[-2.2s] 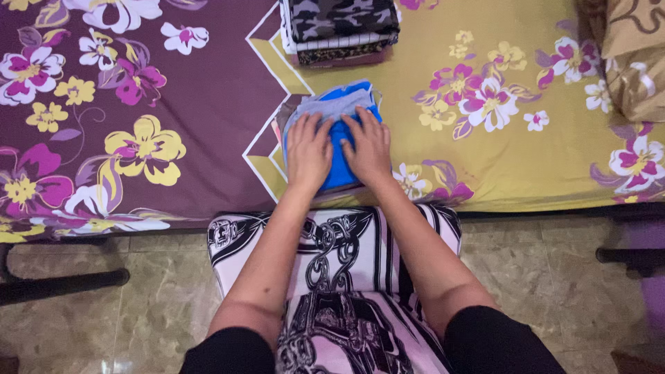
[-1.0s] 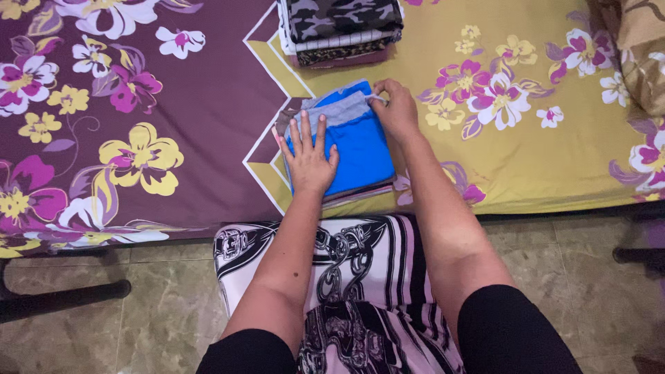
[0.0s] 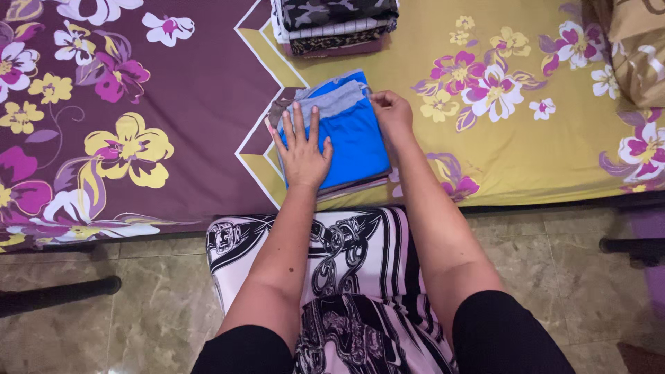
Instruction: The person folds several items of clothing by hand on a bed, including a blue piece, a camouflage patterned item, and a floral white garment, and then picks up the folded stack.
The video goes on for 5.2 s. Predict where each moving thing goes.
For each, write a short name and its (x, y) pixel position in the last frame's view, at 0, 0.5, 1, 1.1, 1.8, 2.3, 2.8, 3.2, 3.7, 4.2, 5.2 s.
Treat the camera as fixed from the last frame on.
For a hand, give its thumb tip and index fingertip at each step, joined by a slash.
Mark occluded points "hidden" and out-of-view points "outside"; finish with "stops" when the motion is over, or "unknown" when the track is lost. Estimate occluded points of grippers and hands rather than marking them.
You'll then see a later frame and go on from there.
stack of folded clothes with blue shorts: (337, 135) (337, 135) (337, 135) (337, 135) (337, 135) (337, 135) (337, 135) (337, 135) (329, 142) (329, 135) (237, 125)
left hand: (328, 139)/(314, 106) (328, 140)/(314, 106) (328, 140)/(315, 108) (328, 140)/(314, 108) (330, 142)/(316, 108) (330, 137)/(317, 101) (328, 118)/(318, 92) (325, 116)/(319, 92) (296, 137)/(253, 121) (286, 129)/(280, 147) (185, 118)/(180, 109)
right hand: (370, 101)/(371, 100) (359, 115)/(364, 104) (363, 119)/(356, 115) (364, 117)/(359, 111) (354, 97)/(356, 102) (359, 85)/(366, 71) (343, 110)/(357, 82) (346, 107)/(360, 80) (369, 125)/(383, 110) (367, 118)/(369, 129) (284, 112)/(290, 106)

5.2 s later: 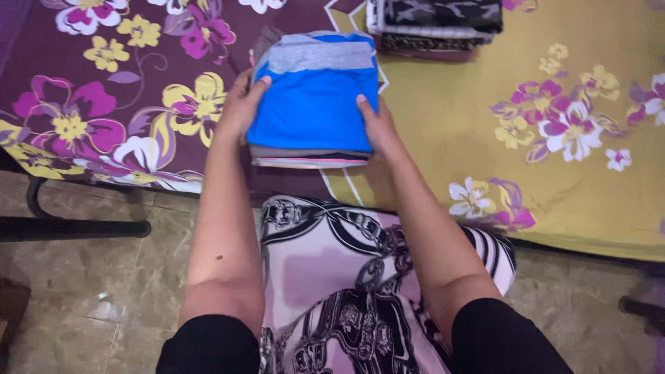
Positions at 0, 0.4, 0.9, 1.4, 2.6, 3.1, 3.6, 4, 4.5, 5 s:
stack of folded clothes with blue shorts: (314, 98) (263, 110) (255, 101) (246, 99) stops
folded camouflage shorts: (441, 14) (441, 14) (441, 14) (441, 14) (434, 33) (419, 77) (421, 77) (418, 71) (424, 68) (424, 68)
folded white pinstriped garment: (431, 32) (431, 32) (431, 32) (431, 32) (421, 86) (406, 139) (422, 146) stops
folded animal-print garment: (428, 44) (428, 44) (428, 44) (428, 44) (413, 106) (397, 150) stops
folded mauve garment with white stripes: (428, 54) (428, 54) (428, 54) (428, 54) (414, 114) (401, 158) hidden hidden hidden hidden
left hand: (268, 78)/(261, 68) (218, 99)/(204, 91) (304, 107)/(281, 66) (352, 74)/(327, 42) (355, 97)/(357, 93) (338, 133)/(337, 128) (351, 118)/(339, 103) (352, 101)/(341, 88) (353, 97)/(348, 86) (354, 87)/(350, 77)
right hand: (361, 95)/(364, 90) (302, 113)/(313, 102) (301, 147)/(321, 125) (411, 108)/(416, 96) (447, 116)/(454, 109) (437, 159)/(442, 156) (445, 152)/(465, 116) (454, 123)/(459, 99) (471, 117)/(469, 99) (486, 87)/(483, 78)

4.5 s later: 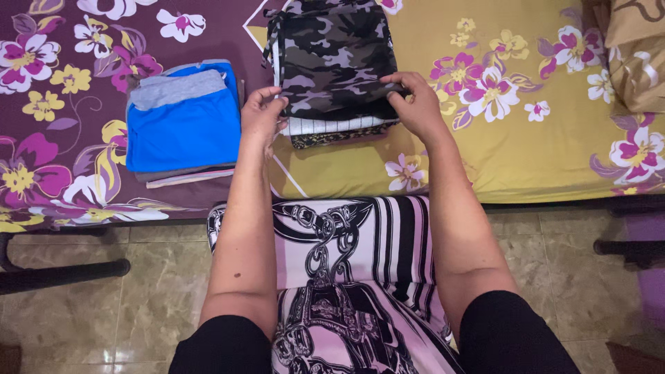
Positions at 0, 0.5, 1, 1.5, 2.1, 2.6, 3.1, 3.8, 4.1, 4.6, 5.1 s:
folded camouflage shorts: (337, 60) (335, 60) (339, 65) (344, 68) (340, 69) (344, 79) (449, 98) (457, 137) (463, 140) stops
folded white pinstriped garment: (335, 124) (335, 124) (335, 124) (335, 124) (335, 124) (335, 124) (335, 124) (335, 124) (335, 124) (335, 124) (341, 80)
left hand: (285, 101)/(279, 92) (281, 91)/(276, 83) (298, 98)/(281, 90) (304, 97)/(290, 79) (301, 100)/(309, 103) (317, 103)/(303, 74) (411, 115)/(398, 78) (427, 152)/(428, 116) (441, 163)/(434, 129) (387, 135)/(392, 122) (290, 115)/(266, 102)
right hand: (392, 96)/(386, 80) (394, 66)/(390, 58) (389, 90)/(406, 77) (387, 100)/(405, 93) (399, 82)/(397, 103) (387, 95)/(384, 90) (484, 119)/(484, 105) (486, 160)/(512, 133) (455, 142)/(476, 119) (420, 118)/(423, 105) (388, 107)/(407, 85)

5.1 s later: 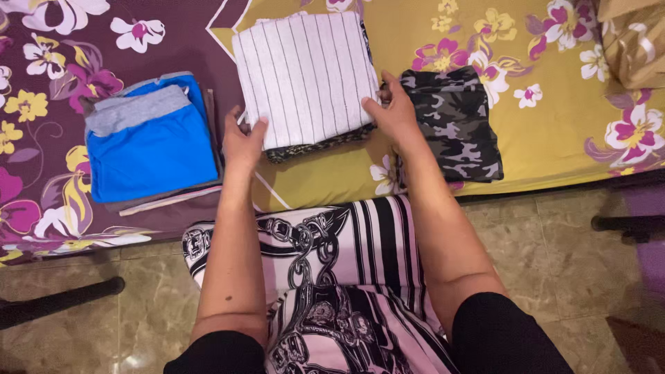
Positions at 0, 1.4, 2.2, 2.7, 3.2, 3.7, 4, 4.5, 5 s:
folded white pinstriped garment: (306, 80) (318, 107) (314, 93) (175, 118) (163, 142) (148, 135) stops
folded animal-print garment: (317, 146) (317, 146) (317, 146) (317, 146) (317, 146) (317, 146) (317, 146) (311, 92) (307, 77)
left hand: (262, 118)/(236, 104) (268, 117)/(242, 74) (259, 110)/(219, 44) (115, 143)/(40, 84) (109, 174)/(54, 140) (169, 132)/(129, 106) (191, 125)/(142, 95) (278, 141)/(258, 124) (258, 113)/(276, 110)
right hand: (367, 99)/(387, 73) (367, 111)/(383, 59) (373, 101)/(389, 38) (240, 116)/(239, 51) (214, 143)/(223, 92) (241, 146)/(231, 105) (304, 172)/(294, 109) (318, 153)/(299, 108) (318, 122)/(316, 101)

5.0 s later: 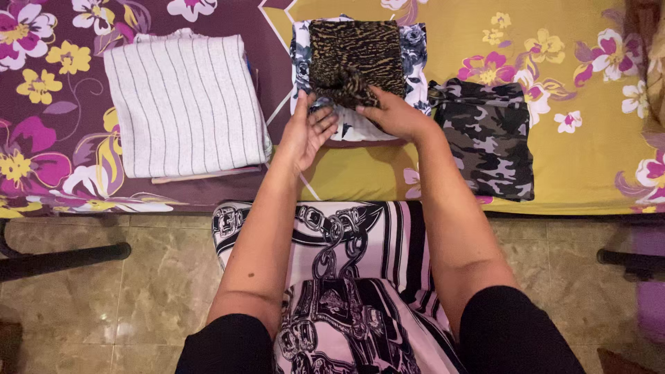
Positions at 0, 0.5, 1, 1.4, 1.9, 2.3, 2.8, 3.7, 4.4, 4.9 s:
folded animal-print garment: (355, 64) (357, 104) (422, 101) (511, 111) (495, 131) (492, 137) stops
folded white floral garment: (362, 116) (362, 116) (362, 116) (362, 116) (362, 116) (362, 116) (366, 74) (366, 77) (298, 39) (188, 98)
left hand: (299, 95)/(313, 95) (335, 109)/(328, 90) (406, 105)/(401, 63) (478, 113)/(469, 83) (455, 147)/(458, 99) (426, 131)/(433, 108) (306, 94)/(286, 84) (333, 77)/(310, 66) (236, 57)/outside (138, 126)/(100, 88)
right hand: (358, 111)/(357, 91) (370, 151)/(371, 112) (469, 109)/(452, 101) (546, 128)/(598, 85) (520, 148)/(547, 116) (493, 119)/(503, 96) (412, 99)/(430, 79) (409, 87)/(421, 65) (369, 55)/outside (250, 117)/(260, 64)

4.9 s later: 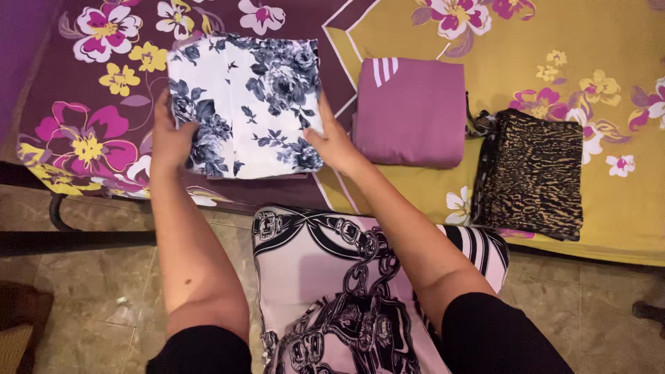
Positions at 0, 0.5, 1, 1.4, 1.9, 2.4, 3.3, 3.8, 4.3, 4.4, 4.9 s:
folded camouflage shorts: (485, 156) (485, 156) (485, 156) (485, 156) (485, 156) (442, 120) (368, 60) (370, 73) (379, 93) stops
folded animal-print garment: (536, 175) (536, 175) (536, 175) (536, 175) (530, 177) (554, 127) (422, 100) (424, 113) (437, 132) stops
folded mauve garment with white stripes: (410, 112) (410, 112) (410, 112) (410, 112) (410, 112) (410, 112) (410, 112) (407, 176) (385, 158) (380, 153) (380, 153)
left hand: (197, 125)/(171, 88) (203, 120)/(171, 75) (319, 115)/(285, 73) (407, 137)/(389, 98) (506, 185)/(474, 157) (511, 148)/(503, 70) (380, 121)/(367, 89) (388, 125)/(361, 111) (417, 140)/(408, 96) (438, 123)/(437, 82) (426, 124)/(423, 96)
right hand: (301, 129)/(318, 82) (331, 143)/(347, 97) (503, 159)/(529, 139) (526, 166)/(548, 151) (552, 189)/(580, 185) (581, 148)/(615, 122) (455, 116)/(471, 98) (460, 133)/(480, 120) (465, 134)/(503, 101) (457, 111)/(485, 80) (432, 112)/(441, 88)

